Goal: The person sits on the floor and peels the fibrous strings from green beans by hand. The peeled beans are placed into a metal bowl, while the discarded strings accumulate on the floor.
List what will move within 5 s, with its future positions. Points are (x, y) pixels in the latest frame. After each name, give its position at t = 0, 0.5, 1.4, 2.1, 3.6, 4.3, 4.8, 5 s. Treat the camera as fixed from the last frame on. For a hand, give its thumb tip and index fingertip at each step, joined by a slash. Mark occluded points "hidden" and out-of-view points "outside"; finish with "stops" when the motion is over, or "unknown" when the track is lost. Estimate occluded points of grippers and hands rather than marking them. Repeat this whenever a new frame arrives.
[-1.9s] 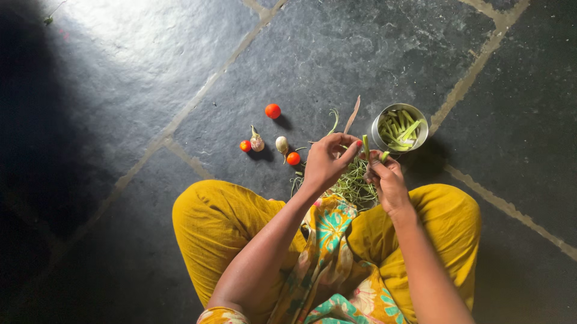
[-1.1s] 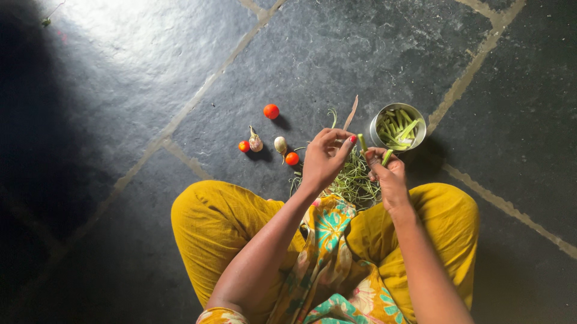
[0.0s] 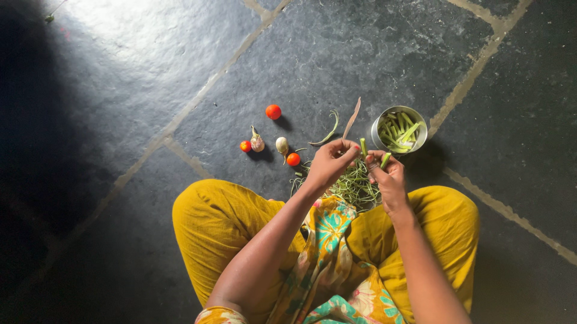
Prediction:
left hand: (357, 148)/(358, 152) (356, 143)/(360, 139) (359, 147)/(359, 146) (357, 148)/(356, 147) (361, 151)/(356, 145) (367, 152)/(368, 144) (363, 158)/(361, 148) (360, 159)/(357, 150)
right hand: (367, 157)/(365, 156) (374, 153)/(364, 166) (363, 159)/(360, 156) (370, 155)/(367, 154) (370, 156)/(365, 155) (368, 159)/(371, 160) (358, 166)/(360, 166) (357, 166)/(358, 162)

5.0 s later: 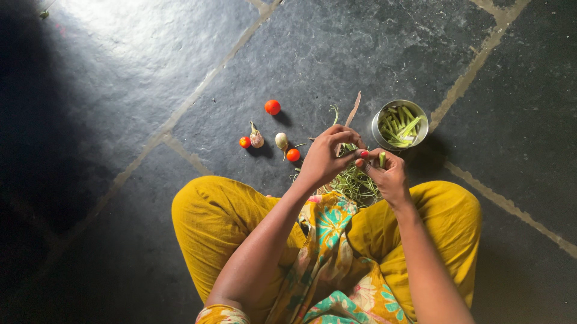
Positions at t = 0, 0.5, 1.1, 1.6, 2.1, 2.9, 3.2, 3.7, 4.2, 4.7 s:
green bean piece: (362, 151) (358, 150) (405, 140) (407, 134) hidden hidden hidden hidden hidden hidden
green bean piece: (381, 159) (380, 159) (428, 149) (409, 139) (371, 143) (366, 147) (368, 145) (367, 146) (365, 149) (381, 148)
left hand: (361, 155)/(358, 145) (357, 154)/(359, 147) (363, 171)/(363, 161) (367, 165)/(369, 153) (361, 138)/(360, 136) (360, 143)/(361, 146) (363, 142)/(366, 143) (362, 144)/(365, 140) (358, 144)/(364, 144) (358, 145)/(358, 146)
right hand: (358, 162)/(359, 158) (359, 161)/(362, 166) (416, 139)/(409, 135) (401, 142)/(412, 119) (370, 152)/(368, 139) (365, 153)/(369, 147) (368, 151)/(371, 146) (368, 151)/(371, 148) (366, 154)/(370, 151) (379, 151)/(386, 143)

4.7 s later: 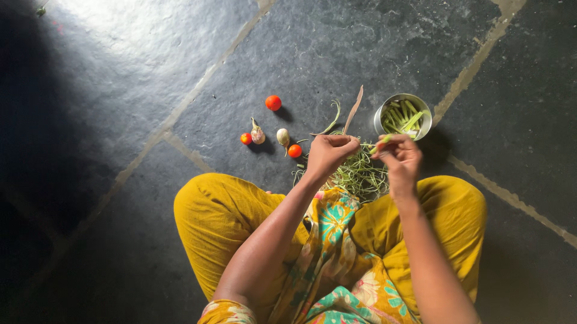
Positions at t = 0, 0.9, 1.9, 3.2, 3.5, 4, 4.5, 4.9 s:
green bean piece: (380, 144) (391, 137) (376, 145) (367, 145) (365, 144) (377, 143) (412, 136) (386, 141)
left hand: (357, 141)/(357, 143) (373, 148)/(371, 141) (367, 146)/(369, 140) (363, 144)/(366, 145) (360, 140)/(364, 138) (362, 139)/(359, 138) (344, 131)/(341, 131) (369, 140)/(365, 137)
right hand: (379, 147)/(385, 139) (397, 139)/(403, 127) (375, 148)/(376, 143) (366, 150)/(368, 145) (366, 149)/(370, 141) (378, 143)/(386, 139) (416, 137)/(421, 134) (389, 138)/(388, 127)

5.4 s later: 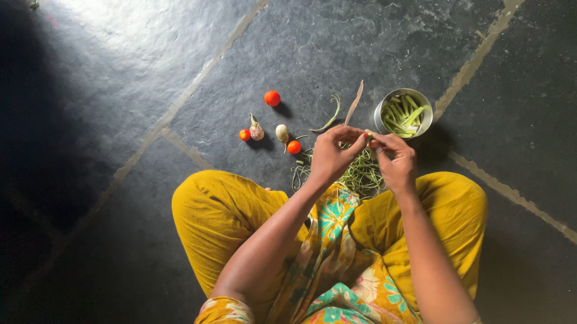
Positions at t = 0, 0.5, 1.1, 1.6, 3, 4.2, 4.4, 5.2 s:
green bean piece: (369, 139) (370, 141) (399, 136) (384, 139) (423, 132) (366, 140) (369, 139) (392, 132)
left hand: (365, 136)/(363, 134) (362, 138)/(368, 142) (366, 143)/(368, 138) (381, 158)/(377, 149) (358, 149)/(357, 135) (359, 136)/(365, 137) (361, 139)/(366, 136) (375, 145)/(375, 141)
right hand: (372, 142)/(370, 131) (374, 142)/(374, 136) (405, 133)/(404, 125) (390, 136)/(390, 129) (435, 127)/(431, 123) (370, 144)/(370, 137) (372, 142)/(374, 136) (398, 133)/(394, 124)

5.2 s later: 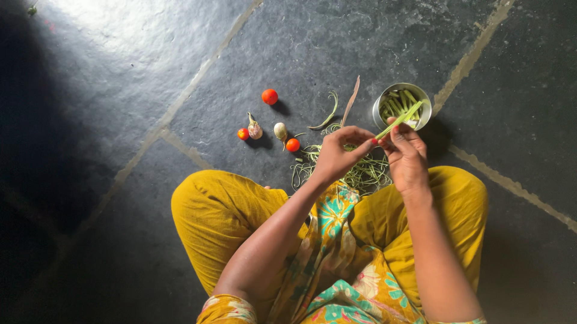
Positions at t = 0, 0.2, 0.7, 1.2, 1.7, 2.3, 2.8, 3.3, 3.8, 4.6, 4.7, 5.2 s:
green bean piece: (389, 129) (389, 129) (381, 131) (369, 131) (368, 140) (414, 128) (386, 139) (369, 134) (366, 138) (363, 137) (368, 138) (390, 135)
left hand: (372, 143)/(372, 138) (374, 146)/(374, 140) (368, 143)/(366, 141) (364, 130)/(364, 125) (365, 138)/(362, 137) (345, 132)/(340, 134) (363, 136)/(365, 128) (364, 135)/(364, 128) (361, 136)/(360, 129) (361, 134)/(361, 132) (357, 135)/(355, 134) (356, 144)/(363, 145)
right hand: (396, 130)/(392, 121) (391, 131)/(389, 122) (380, 135)/(379, 126) (371, 142)/(370, 131) (368, 143)/(369, 133) (424, 126)/(432, 122) (388, 133)/(387, 120) (371, 138)/(374, 130) (368, 140)/(370, 133) (373, 143)/(367, 136) (373, 141)/(373, 133) (396, 129)/(398, 116)

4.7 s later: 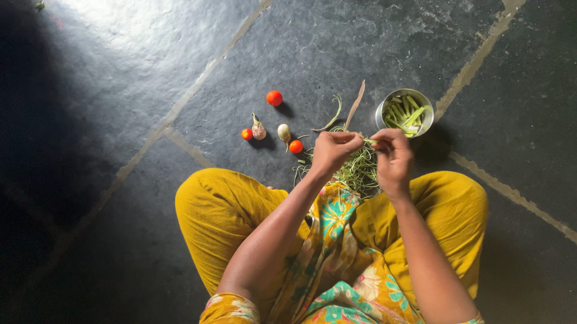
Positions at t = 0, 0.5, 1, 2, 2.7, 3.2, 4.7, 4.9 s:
green bean piece: (371, 141) (393, 138) (369, 137) (383, 132) (369, 133) (372, 136) (383, 135) (386, 133)
left hand: (360, 138)/(358, 137) (358, 146)/(365, 148) (365, 134)/(368, 126) (371, 149)/(373, 143) (362, 132)/(363, 129) (366, 139)/(365, 135) (370, 145)/(370, 138) (370, 139)/(372, 137)
right hand: (376, 144)/(376, 135) (398, 133)/(401, 119) (373, 143)/(371, 134) (385, 135)/(383, 132) (371, 142)/(370, 135) (373, 142)/(376, 133) (387, 135)/(389, 125) (392, 131)/(392, 125)

